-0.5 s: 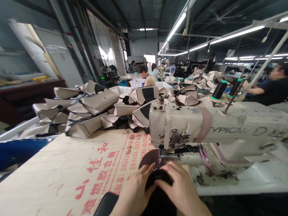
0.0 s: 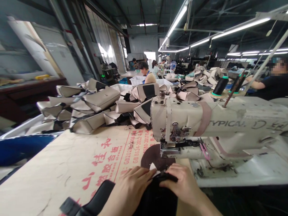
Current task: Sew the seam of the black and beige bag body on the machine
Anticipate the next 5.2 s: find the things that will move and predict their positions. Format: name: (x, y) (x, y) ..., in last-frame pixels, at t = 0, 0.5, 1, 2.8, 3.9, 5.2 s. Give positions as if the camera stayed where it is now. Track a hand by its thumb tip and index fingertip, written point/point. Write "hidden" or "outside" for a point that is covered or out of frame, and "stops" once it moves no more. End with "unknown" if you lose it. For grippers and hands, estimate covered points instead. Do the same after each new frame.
black and beige bag body: (151, 200) (154, 199) (152, 199) (140, 162) (124, 167) (127, 171)
left hand: (149, 182)/(159, 173) (163, 167)/(155, 179) (165, 164)/(159, 175) unknown
right hand: (159, 184)/(165, 185) (166, 183)/(171, 190) (170, 173)/(166, 174) (162, 149)/(156, 151) (163, 151)/(157, 154) (162, 151)/(158, 153)

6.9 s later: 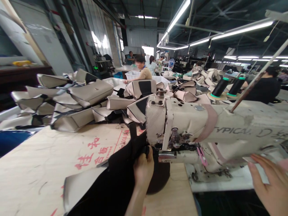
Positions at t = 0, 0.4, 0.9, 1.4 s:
right hand: (250, 168)/(255, 157) (248, 171)/(255, 158) (240, 179)/(245, 168) (250, 170)/(256, 158)

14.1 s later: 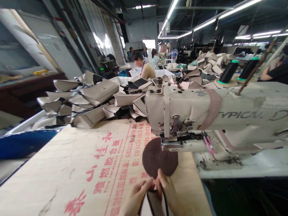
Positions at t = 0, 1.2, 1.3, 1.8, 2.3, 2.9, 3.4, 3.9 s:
black and beige bag body: (153, 204) (155, 214) outside (156, 194) (155, 193) (148, 194) (142, 202) (145, 203)
left hand: (151, 177)/(154, 188) (139, 207)/(152, 185) (133, 207)/(151, 182) (137, 180)/(153, 164) (159, 191)/(163, 181) (163, 165)/(154, 175) (160, 166)/(156, 171) (150, 178)/(162, 172)
right hand: (160, 170)/(160, 189) (170, 194)/(164, 176) (172, 195)/(161, 183) (169, 177)/(158, 170) (169, 182)/(161, 180) (166, 178)/(165, 178) (169, 177)/(160, 173) (168, 175)/(162, 171)

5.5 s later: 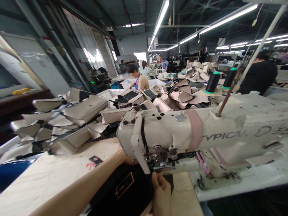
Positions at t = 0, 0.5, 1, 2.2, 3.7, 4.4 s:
black and beige bag body: (122, 192) (120, 180) (101, 200) (106, 193) hidden hidden
right hand: (153, 173)/(147, 178) (155, 170)/(148, 173) (155, 175)/(150, 176) (154, 173)/(150, 175) (234, 175)/(236, 165) (256, 182)/(256, 167)

